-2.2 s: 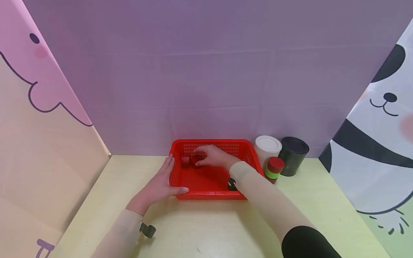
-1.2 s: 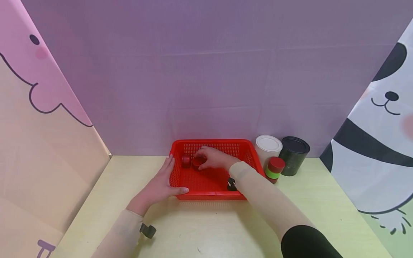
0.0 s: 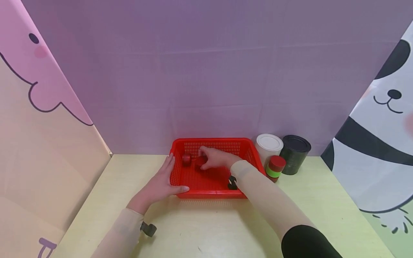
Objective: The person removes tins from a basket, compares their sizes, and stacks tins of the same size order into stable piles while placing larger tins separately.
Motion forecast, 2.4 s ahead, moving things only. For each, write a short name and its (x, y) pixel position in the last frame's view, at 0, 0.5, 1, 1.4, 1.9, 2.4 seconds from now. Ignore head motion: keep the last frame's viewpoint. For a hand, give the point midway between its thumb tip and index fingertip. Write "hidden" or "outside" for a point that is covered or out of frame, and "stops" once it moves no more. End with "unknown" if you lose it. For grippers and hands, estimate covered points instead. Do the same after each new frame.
small dark red tin: (201, 162) (202, 160) (202, 154) (202, 149) (204, 142) (210, 137)
right hand: (208, 162) (208, 160) (208, 155) (209, 150) (210, 143) (216, 138)

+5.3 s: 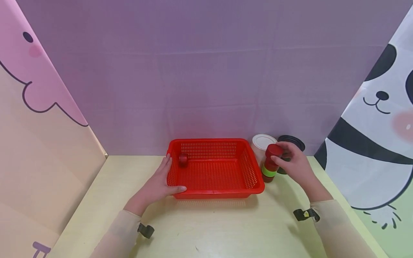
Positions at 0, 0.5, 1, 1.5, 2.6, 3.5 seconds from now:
right hand: (279, 149) (281, 152) (281, 154) (280, 153) (280, 147) (245, 144)

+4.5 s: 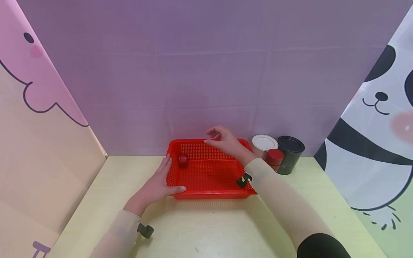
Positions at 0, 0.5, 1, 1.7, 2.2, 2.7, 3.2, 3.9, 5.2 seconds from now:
small dark red tin: (183, 161) (183, 161) (183, 161) (183, 161) (183, 161) (183, 160) (185, 162) (186, 162) (187, 150)
right hand: (214, 138) (202, 142) (194, 150) (192, 156) (189, 159) (190, 161) (191, 163) (192, 162) (192, 153)

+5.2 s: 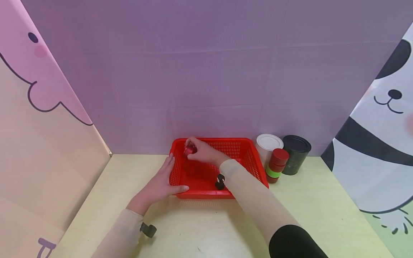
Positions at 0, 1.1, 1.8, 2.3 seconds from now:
small dark red tin: (190, 150) (193, 142) (202, 148) (215, 151)
right hand: (195, 152) (201, 143) (211, 148) (222, 151)

